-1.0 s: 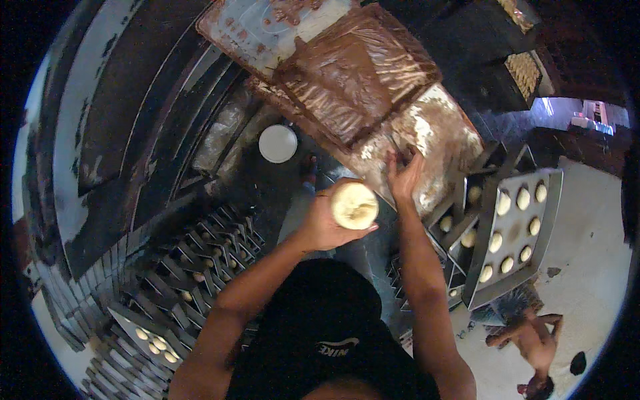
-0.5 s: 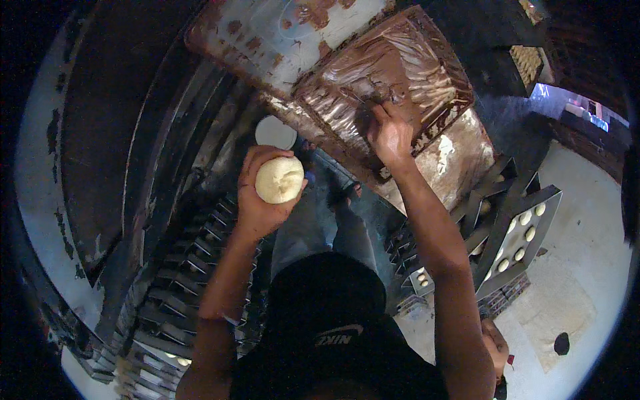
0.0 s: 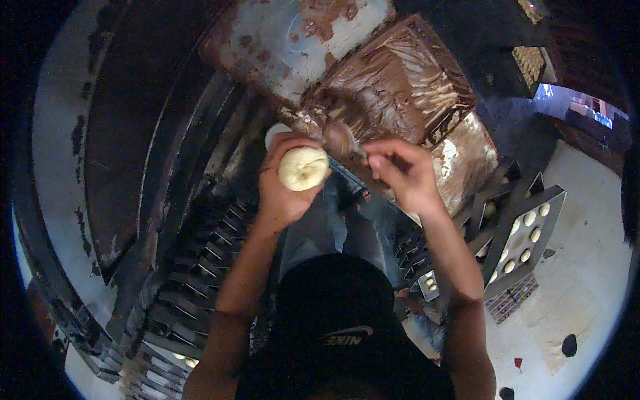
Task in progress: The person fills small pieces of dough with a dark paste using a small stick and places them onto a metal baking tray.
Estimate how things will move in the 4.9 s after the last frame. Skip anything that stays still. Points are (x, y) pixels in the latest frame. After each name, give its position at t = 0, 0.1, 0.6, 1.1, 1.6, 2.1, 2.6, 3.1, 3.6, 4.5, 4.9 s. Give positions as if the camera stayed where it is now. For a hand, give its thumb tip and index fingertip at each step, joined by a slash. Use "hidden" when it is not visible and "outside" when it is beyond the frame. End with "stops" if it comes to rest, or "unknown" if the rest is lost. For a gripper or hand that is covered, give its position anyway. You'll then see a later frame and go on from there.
round piece of dough: (303, 168) (325, 165) (354, 197) (447, 264) (460, 321) (419, 366) (427, 370) (449, 371) (457, 372) (482, 299) (497, 273)
small metal spoon: (352, 148) (368, 174) (412, 181) (431, 178) stops
left hand: (330, 173)/(315, 144) (358, 183)/(345, 144) (387, 209)/(386, 182) (449, 274)/(467, 258) (464, 329)/(485, 322) (420, 376)/(450, 374) (433, 386)/(432, 380) (450, 383)/(464, 376) (450, 383)/(462, 382) (497, 294)/(508, 279) (497, 270)/(506, 260)
right hand: (370, 160)/(365, 151) (386, 177)/(385, 168) (416, 182)/(420, 175) (439, 306)/(463, 292) (460, 342)/(465, 344) (415, 383)/(424, 385) (436, 383)/(439, 378) (457, 378)/(467, 369) (462, 378)/(467, 376) (499, 300)/(498, 292) (513, 230)/(526, 223)

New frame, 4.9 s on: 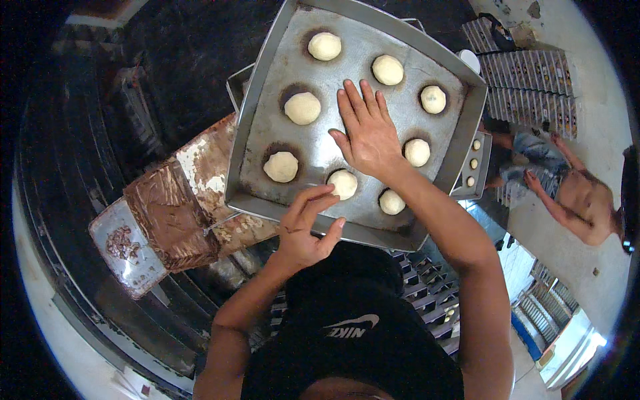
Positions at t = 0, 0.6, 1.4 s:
round piece of dough: (397, 188) (366, 124) (366, 124)
metal baking tray with dough balls: (352, 126) (360, 122) (457, 213)
left hand: (340, 220)/(336, 198) (245, 159)/(226, 148) (423, 211)/(418, 208)
right hand: (336, 130)/(344, 92) (450, 197)/(466, 190) (462, 255)/(464, 258)

